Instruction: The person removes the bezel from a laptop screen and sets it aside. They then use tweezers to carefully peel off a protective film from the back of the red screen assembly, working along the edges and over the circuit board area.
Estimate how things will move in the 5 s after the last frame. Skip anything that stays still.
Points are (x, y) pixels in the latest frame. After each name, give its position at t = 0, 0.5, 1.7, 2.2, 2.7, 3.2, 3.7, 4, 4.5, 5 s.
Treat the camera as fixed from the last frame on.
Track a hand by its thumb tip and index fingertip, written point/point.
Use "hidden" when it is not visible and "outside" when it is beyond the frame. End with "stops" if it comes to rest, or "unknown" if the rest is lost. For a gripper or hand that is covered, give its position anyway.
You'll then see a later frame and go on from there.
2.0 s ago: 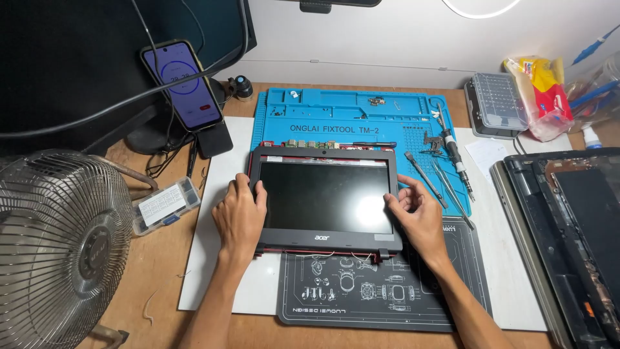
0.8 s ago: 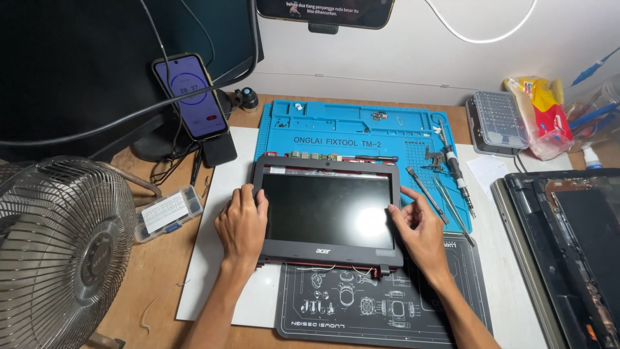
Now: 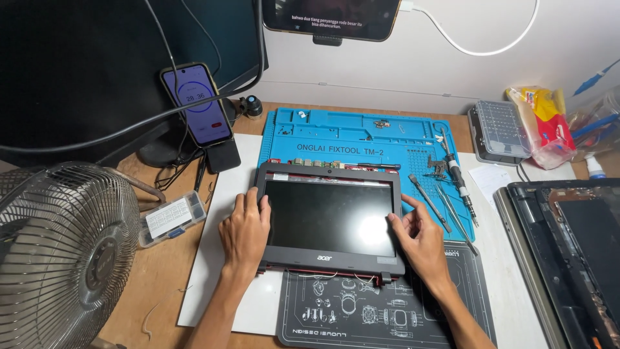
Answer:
black Acer screen bezel: (327, 218) (328, 218) (329, 202) (328, 239) (325, 218) (329, 209) (327, 210) (327, 215) (333, 242) (346, 168)
left hand: (264, 200)/(256, 192) (266, 200)/(257, 191) (255, 193)/(251, 176) (242, 209)/(229, 213) (245, 192)/(234, 191) (247, 193)/(237, 190) (250, 195)/(241, 192) (251, 197)/(238, 193) (259, 199)/(252, 189) (256, 193)/(252, 176)
right hand: (392, 218)/(403, 200) (391, 218)/(403, 199) (409, 216)/(416, 188) (431, 245)/(441, 240) (424, 239)/(423, 248) (423, 230)/(423, 236) (422, 228)/(419, 234) (426, 229)/(425, 233) (452, 242)/(471, 249) (434, 214)/(445, 194)

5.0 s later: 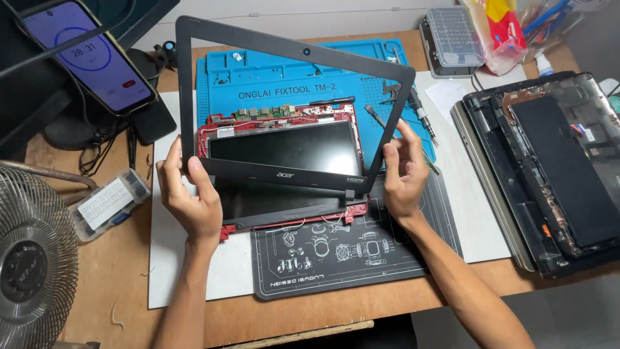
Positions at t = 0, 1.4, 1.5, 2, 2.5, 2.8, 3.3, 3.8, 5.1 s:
black Acer screen bezel: (291, 111) (549, 140) (554, 141) (523, 149) (523, 149) (523, 149) (523, 149) (526, 151) (596, 156)
black LCD panel: (286, 173) (286, 173) (286, 173) (286, 173) (286, 176) (290, 174) (366, 150) (528, 148) (605, 151)
left hand: (189, 160)/(178, 140) (473, 103)/(472, 79) (483, 107)/(480, 81) (316, 149)/(317, 130) (245, 178)/(238, 163) (247, 179)/(240, 163) (296, 137)/(285, 113) (464, 94)/(447, 84) (547, 92)/(551, 78)
right hand: (391, 145)/(400, 121) (612, 195)/outside (615, 197)/outside (410, 187)/(410, 158) (356, 181)/(362, 158) (356, 177)/(352, 166) (441, 174)/(435, 156) (583, 197)/(603, 194) outside

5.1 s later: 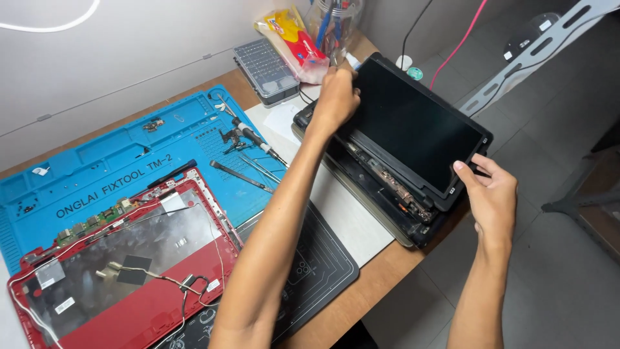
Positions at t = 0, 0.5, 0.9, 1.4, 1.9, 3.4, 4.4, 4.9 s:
black Acer screen bezel: (409, 131) (419, 125) (364, 153) stops
black LCD panel: (411, 126) (420, 118) (334, 142) stops
red laptop lid: (128, 273) (128, 273) (128, 273) (134, 293) (142, 283) (130, 280) (173, 296) (172, 297)
left hand: (355, 90)/(353, 77) (371, 96)/(368, 70) (265, 164)/(265, 149) outside (0, 334)/(2, 326) outside/(18, 342) (25, 319)/(23, 342) (25, 320)/(16, 325)

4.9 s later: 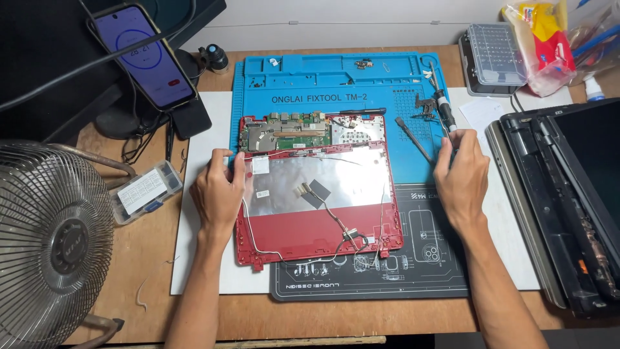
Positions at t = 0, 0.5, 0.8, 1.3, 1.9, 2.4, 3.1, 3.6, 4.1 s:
metal tweezers: (451, 150) (414, 157) (425, 165) (432, 165) (413, 142) (360, 171) (362, 137) (357, 146) (369, 142)
left hand: (240, 157)/(232, 157) (247, 157)/(243, 155) (274, 163)/(270, 159) (291, 144)/(286, 147) (303, 157)/(300, 151) (304, 158)/(303, 149) (305, 159)/(306, 148) (307, 156)/(305, 151) (309, 155)/(305, 151)
right hand: (445, 142)/(449, 139) (409, 155)/(408, 140) (426, 144)/(416, 136) (409, 151)/(402, 140) (395, 139)/(390, 129) (343, 166)/(337, 153) (348, 138)/(340, 127) (344, 147)/(340, 139) (352, 147)/(351, 138)

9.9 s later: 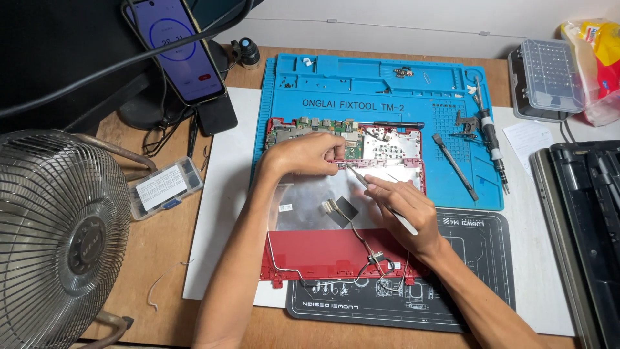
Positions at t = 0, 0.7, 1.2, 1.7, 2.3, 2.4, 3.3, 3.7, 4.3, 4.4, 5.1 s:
metal tweezers: (383, 201) (383, 200) (382, 202) (381, 203) (381, 202) (382, 202) (420, 201) (418, 212) (418, 208) (418, 208) (403, 211)
left hand: (329, 168)/(337, 164) (332, 167)/(342, 163) (335, 166)/(340, 163) (345, 172)/(338, 165) (345, 171)/(336, 164) (343, 171)/(338, 164) (337, 168)/(355, 160) (339, 166)/(357, 156) (342, 166)/(356, 153) (342, 168)/(361, 147) (331, 167)/(359, 152)
right hand: (371, 192)/(362, 190) (366, 193)/(367, 193) (365, 196)/(365, 196) (365, 194)/(361, 195) (364, 193)/(364, 195) (364, 192)/(364, 193) (399, 187)/(400, 188) (393, 190)/(395, 193) (397, 188)/(397, 191) (397, 189)/(397, 191) (385, 197)/(384, 198)

